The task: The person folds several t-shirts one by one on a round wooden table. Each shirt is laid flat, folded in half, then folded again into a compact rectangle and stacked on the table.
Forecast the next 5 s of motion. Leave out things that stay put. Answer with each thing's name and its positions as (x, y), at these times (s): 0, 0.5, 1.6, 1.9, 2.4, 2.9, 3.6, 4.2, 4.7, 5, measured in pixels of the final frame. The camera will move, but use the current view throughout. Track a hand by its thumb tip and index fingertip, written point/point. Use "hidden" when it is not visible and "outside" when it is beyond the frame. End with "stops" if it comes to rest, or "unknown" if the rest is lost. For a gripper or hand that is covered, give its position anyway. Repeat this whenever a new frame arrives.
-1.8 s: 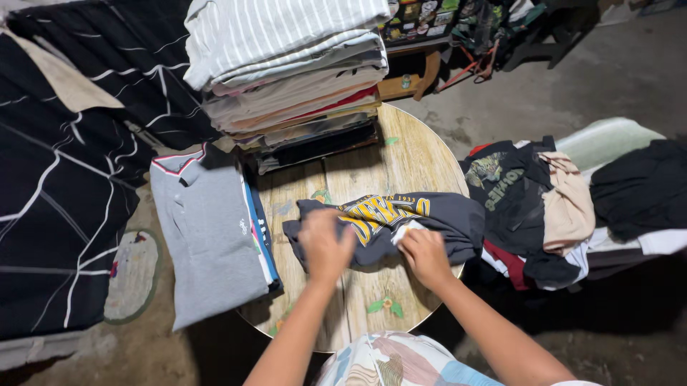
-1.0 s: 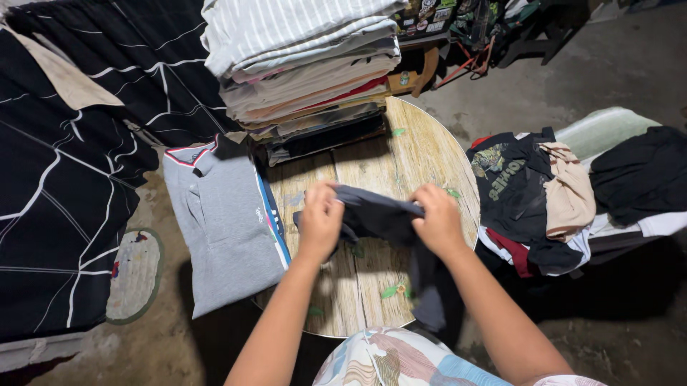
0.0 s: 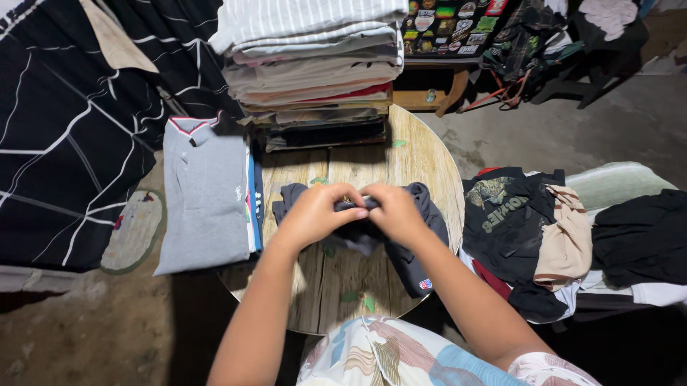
dark gray Steelers t-shirt: (370, 227) (361, 209) (359, 210) (359, 210) (359, 210) (377, 175) (380, 131) (306, 131) (344, 255) (371, 214)
left hand: (358, 215)/(356, 206) (221, 205)/(216, 192) (212, 192)/(218, 186) (210, 193)/(218, 188) (218, 192)/(229, 189) (201, 145)/(198, 125) (180, 130)/(189, 114) (206, 82)/(190, 48) (416, 230)/(392, 163) (360, 219)/(352, 205)
right hand: (371, 212)/(360, 195) (483, 182)/(479, 175) (508, 186)/(496, 181) (495, 185)/(487, 187) (500, 180)/(501, 173) (558, 122)/(563, 109) (609, 60)/(609, 48) (452, 221)/(448, 202) (411, 213)/(400, 213) (441, 179)/(432, 183)

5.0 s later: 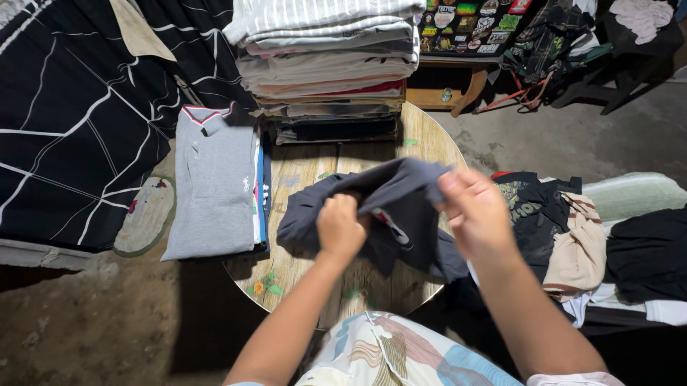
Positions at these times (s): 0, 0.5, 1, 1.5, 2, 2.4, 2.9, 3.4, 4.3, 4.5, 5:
dark gray Steelers t-shirt: (376, 209) (379, 117) (371, 224) (373, 212) (371, 206) (372, 212) (380, 193) (373, 128) (382, 207) (384, 204) (384, 210)
left hand: (365, 214)/(357, 200) (196, 54)/(192, 33) (262, 275)/(272, 260) (286, 196)/(292, 202) (284, 217)/(289, 221) (287, 225)/(288, 230) (288, 183)/(292, 186) (249, 83)/(251, 86) (299, 256)/(294, 259) (288, 251)/(287, 249) (291, 256)/(282, 261)
right hand: (449, 177)/(439, 180) (564, 51)/(571, 29) (495, 279)/(485, 275) (464, 225)/(455, 208) (466, 226)/(465, 221) (469, 240)/(470, 239) (502, 176)/(497, 175) (513, 89)/(508, 88) (469, 246)/(473, 249) (479, 246)/(477, 248) (478, 273)/(484, 273)

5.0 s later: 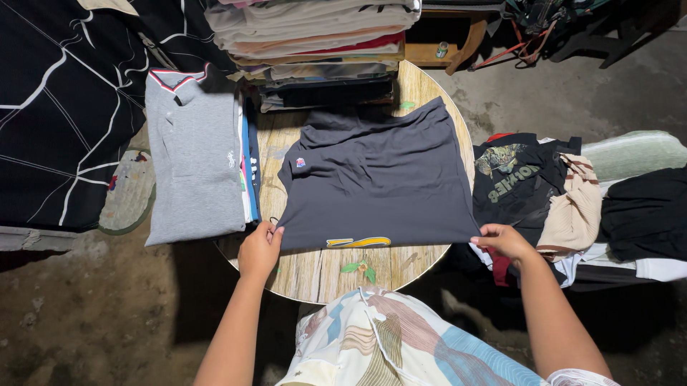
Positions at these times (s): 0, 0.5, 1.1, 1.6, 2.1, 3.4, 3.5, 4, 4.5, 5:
dark gray Steelers t-shirt: (378, 180) (371, 185) (377, 178) (374, 181) (373, 184) (375, 191) (374, 184) (372, 210) (371, 218) (370, 221)
left hand: (281, 230)/(272, 236) (308, 224)/(311, 222) (276, 201)/(312, 207) (289, 237)/(286, 224) (284, 231)/(280, 224) (310, 119)/(308, 121) (303, 105)/(301, 108) (295, 205)/(290, 200) (292, 229)/(285, 230) (274, 178)/(273, 192)
right hand: (473, 241)/(479, 242) (397, 178)/(396, 173) (365, 232)/(350, 229) (380, 241)/(360, 239) (379, 247)/(372, 245) (434, 117)/(430, 118) (445, 113)/(445, 114) (464, 203)/(463, 196) (473, 220)/(469, 216) (451, 186)/(451, 186)

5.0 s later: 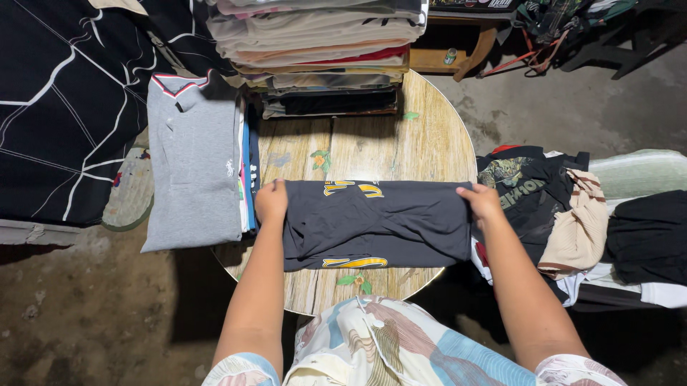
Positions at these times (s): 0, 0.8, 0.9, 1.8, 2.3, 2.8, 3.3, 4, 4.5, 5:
left hand: (280, 178)/(279, 192) (319, 231)/(308, 224) (313, 226)/(306, 220) (303, 203)/(280, 183) (318, 227)/(296, 216) (303, 217)/(289, 202) (314, 242)/(310, 208) (324, 207)/(313, 184) (314, 202)/(295, 181) (358, 226)/(356, 200)
right hand: (460, 190)/(459, 189) (462, 217)/(462, 213) (468, 213)/(467, 209) (369, 203)/(375, 188) (384, 209)/(371, 194) (386, 213)/(374, 193) (388, 219)/(371, 197) (396, 216)/(399, 191) (454, 222)/(479, 216) (459, 223)/(466, 222)

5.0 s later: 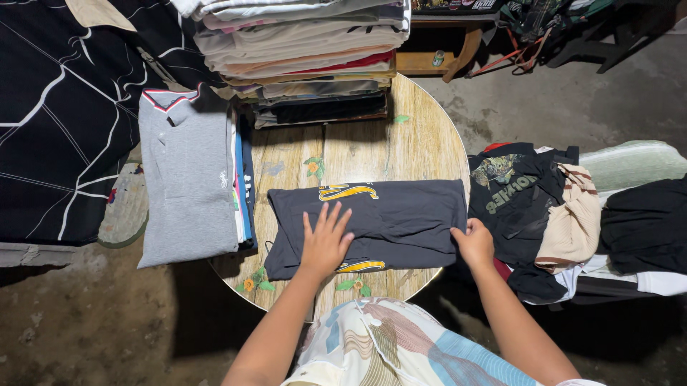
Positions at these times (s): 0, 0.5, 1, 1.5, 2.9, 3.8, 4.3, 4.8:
dark gray Steelers t-shirt: (367, 225) (327, 227) (321, 226) (320, 228) (321, 229) (287, 226) (312, 227) (280, 200)
left hand: (352, 235)/(348, 210) (332, 211)/(352, 207) (294, 227)/(290, 209) (282, 233)/(275, 211) (322, 230)/(290, 200) (289, 220)/(297, 213) (262, 230)/(292, 219) (203, 177)/(222, 159)
right hand: (452, 229)/(459, 227) (360, 237)/(360, 198) (368, 248)/(362, 226) (354, 227)/(360, 217) (352, 270)/(352, 218) (317, 270)/(298, 249) (359, 216)/(343, 220) (319, 186)/(303, 196)

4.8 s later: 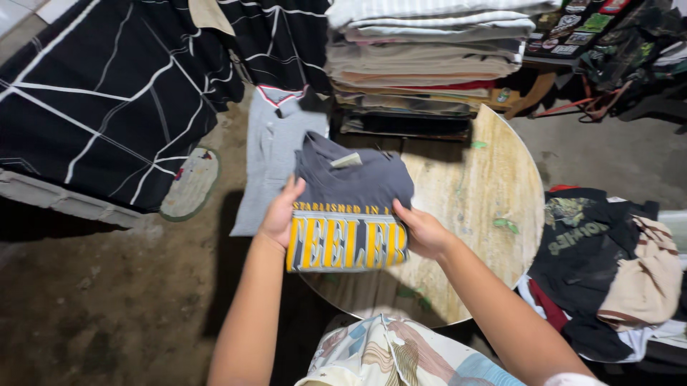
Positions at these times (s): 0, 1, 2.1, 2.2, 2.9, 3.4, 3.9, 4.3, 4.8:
dark gray Steelers t-shirt: (349, 209) (304, 178) (263, 168) stops
black t-shirt with green graphic: (582, 236) (582, 236) (582, 236) (582, 236) (587, 229) (662, 210) outside (547, 192) (584, 217)
left hand: (302, 178)/(317, 164) (271, 166)/(260, 142) (507, 238)/(511, 233) (505, 237)/(513, 228) (509, 237)/(520, 225) (518, 243)/(524, 231) (571, 288)/(571, 253) (381, 214)/(380, 203) (475, 254)/(450, 212)
right hand: (398, 201)/(378, 208) (335, 200)/(356, 163) (515, 260)/(520, 255) (506, 267)/(516, 261) (513, 263)/(517, 258) (644, 252)/(627, 230) outside (653, 151)/(647, 123) (456, 226)/(452, 210)

